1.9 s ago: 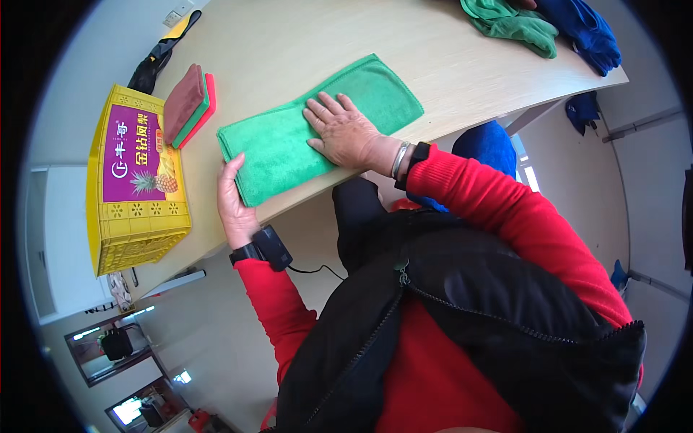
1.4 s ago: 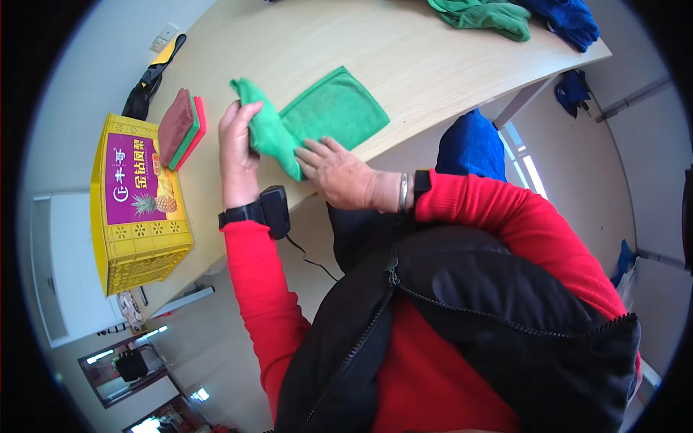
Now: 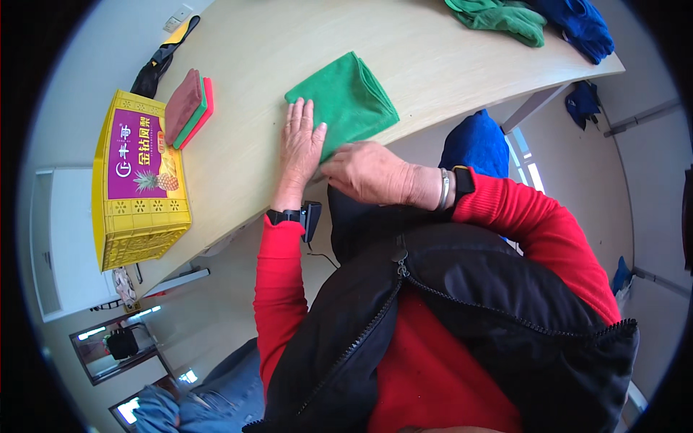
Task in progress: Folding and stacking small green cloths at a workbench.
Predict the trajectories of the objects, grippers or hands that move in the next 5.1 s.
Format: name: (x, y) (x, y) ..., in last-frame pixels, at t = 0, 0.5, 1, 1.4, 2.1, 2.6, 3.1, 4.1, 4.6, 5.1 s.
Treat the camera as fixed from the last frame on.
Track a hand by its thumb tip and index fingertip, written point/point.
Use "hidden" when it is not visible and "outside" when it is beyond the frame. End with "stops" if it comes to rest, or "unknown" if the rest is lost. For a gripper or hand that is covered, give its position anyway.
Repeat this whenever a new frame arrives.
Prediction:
left hand: (321, 124)/(307, 101) (324, 105)/(309, 87) (313, 128)/(297, 108) (327, 144)/(317, 127) (332, 137)/(326, 113) (327, 146)/(322, 127) (288, 161)/(282, 136) (313, 111)/(299, 93) (321, 113)/(304, 92) (333, 126)/(313, 105)
right hand: (341, 185)/(324, 160) (330, 109)/(330, 81) (334, 109)/(335, 77) (337, 105)/(334, 75) (341, 105)/(337, 76) (335, 109)/(332, 79) (331, 110)/(331, 79) (325, 102)/(322, 73) (335, 96)/(332, 71) (343, 102)/(340, 76)

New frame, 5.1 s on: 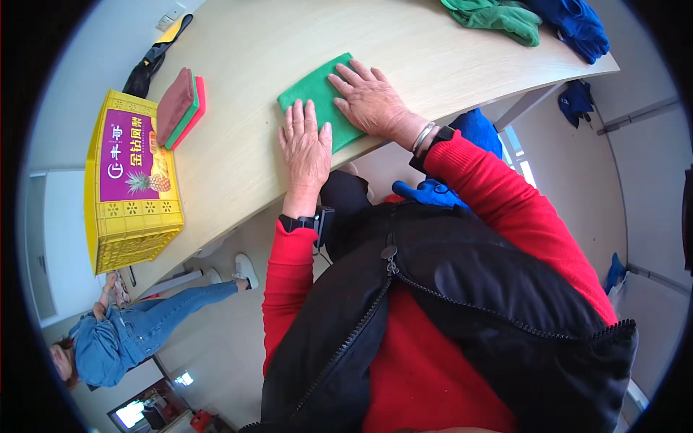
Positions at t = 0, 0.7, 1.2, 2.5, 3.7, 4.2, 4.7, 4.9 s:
green cloth: (327, 105) (308, 136) (274, 179) (160, 100) stops
green cloth: outside outside outside outside outside (305, 125) (256, 82) (239, 22)
left hand: (328, 125)/(307, 103) (296, 195)/(292, 187) (235, 191)/(243, 181) (221, 132)/(231, 128) (272, 114)/(280, 115) (250, 134)/(249, 122) (182, 115)/(175, 99) (154, 69)/(139, 67)
right hand: (338, 100)/(335, 73) (324, 125)/(310, 101) (349, 129)/(333, 104) (464, 30)/(463, 18) outside (200, 121)/(205, 110) outside unknown

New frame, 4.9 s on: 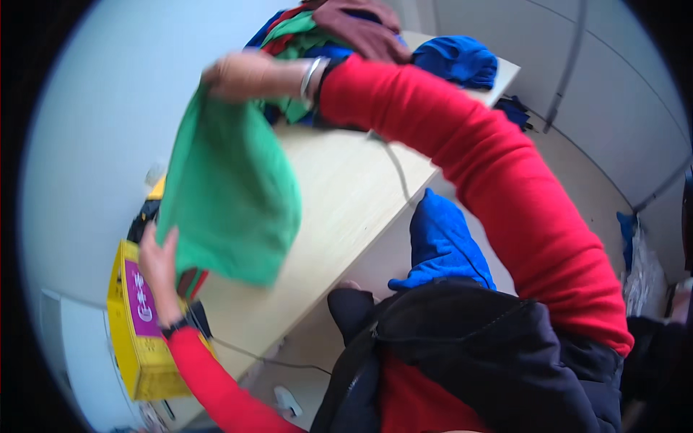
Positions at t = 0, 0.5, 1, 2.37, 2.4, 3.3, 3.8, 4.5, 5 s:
green cloth: (230, 189) (239, 225) (284, 269) (228, 213) (228, 213) (226, 217) (227, 218) (233, 227) (227, 231)
left hand: (174, 230)/(159, 226) (203, 277)/(197, 272) (279, 346)/(270, 342) (197, 288)/(194, 282) (203, 294)/(200, 288) (266, 227)/(266, 228) (264, 235)/(263, 234) (272, 245)/(270, 244) (276, 247)/(271, 243)
right hand: (212, 93)/(209, 88) (291, 175)/(281, 176) (343, 239)/(337, 235) (286, 186)/(285, 186) (292, 194)/(292, 195) (296, 222)/(283, 219) (293, 234)/(286, 231) (293, 246)/(288, 241) (289, 239)/(284, 237)

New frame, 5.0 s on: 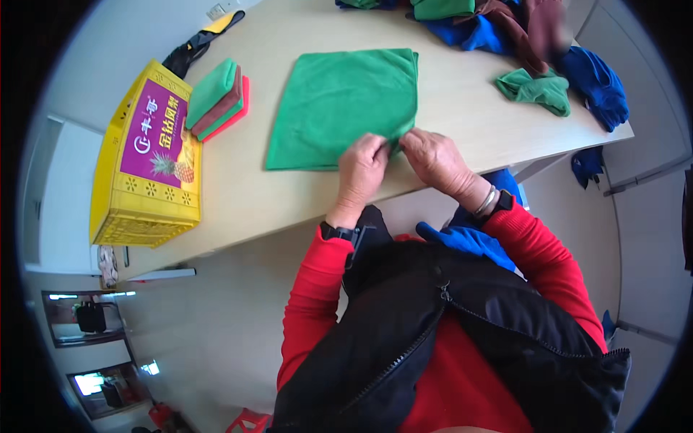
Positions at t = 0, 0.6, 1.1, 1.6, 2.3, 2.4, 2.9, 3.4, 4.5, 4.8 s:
green cloth: (346, 106) (341, 106) (345, 104) (350, 104) (338, 75) (341, 64) (371, 36) (365, 133) (340, 93) (337, 70)
left hand: (388, 150)/(386, 144) (384, 150)/(385, 151) (316, 164)/(315, 153) (252, 161)/(253, 161) (157, 55)/(157, 64) (170, 42)/(169, 51) (236, 66)/(239, 61) (350, 203)/(351, 189) (153, 107)/(152, 96) (193, 56)/(193, 51)
right hand: (410, 151)/(407, 147) (404, 142)/(394, 133) (412, 137)/(403, 131) (431, 114)/(424, 108) outside outside (485, 60)/(476, 52) (364, 210)/(358, 200) outside outside

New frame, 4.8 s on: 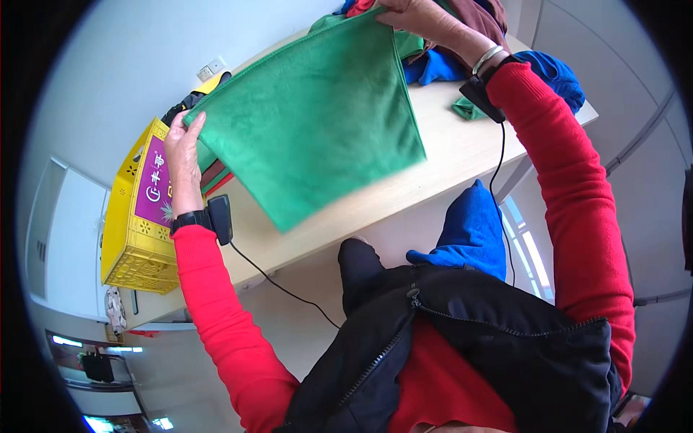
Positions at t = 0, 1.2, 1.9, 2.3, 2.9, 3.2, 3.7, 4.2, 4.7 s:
green cloth: (314, 119) (337, 169) (338, 165) (338, 170) (343, 186) (335, 185) (335, 184) (340, 185) (342, 189)
left hand: (200, 113)/(200, 110) (268, 190)/(268, 186) (280, 187)/(274, 185) (281, 215)/(269, 208) (286, 221)/(271, 217) (278, 206)/(263, 200) (277, 210)/(259, 199) (288, 215)/(267, 199) (287, 215)/(270, 199)
right hand: (379, 22)/(375, 19) (402, 128)/(398, 127) (390, 136)/(395, 133) (398, 148)/(396, 135) (400, 150)/(400, 135) (389, 144)/(386, 131) (391, 143)/(387, 131) (405, 152)/(404, 139) (410, 156)/(406, 146)

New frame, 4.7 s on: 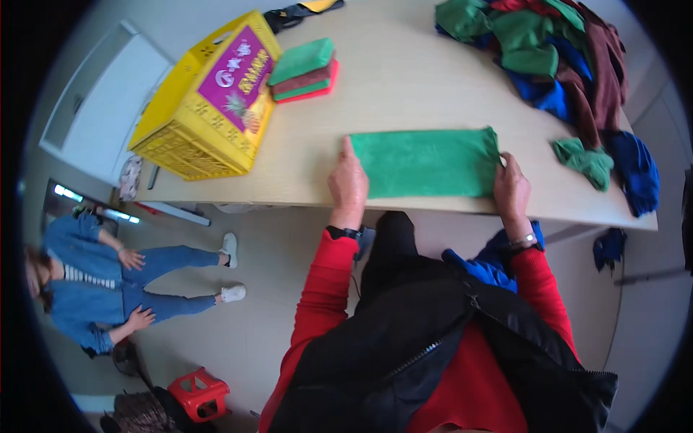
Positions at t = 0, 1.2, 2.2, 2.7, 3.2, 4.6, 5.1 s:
green cloth: (424, 163) (427, 168) (424, 164) (428, 167) (421, 166) (454, 159) (452, 161)
left hand: (355, 160)/(344, 137) (389, 165)/(383, 142) (390, 175)/(380, 150) (415, 158)/(410, 136) (369, 153)/(351, 136) (466, 138)/(460, 137) (476, 154)/(463, 151)
right hand: (501, 166)/(503, 155) (441, 159)/(451, 135) (477, 168)/(484, 145) (431, 159)/(436, 135) (475, 155)/(483, 135) (421, 221)/(423, 203) (425, 230)/(422, 217)

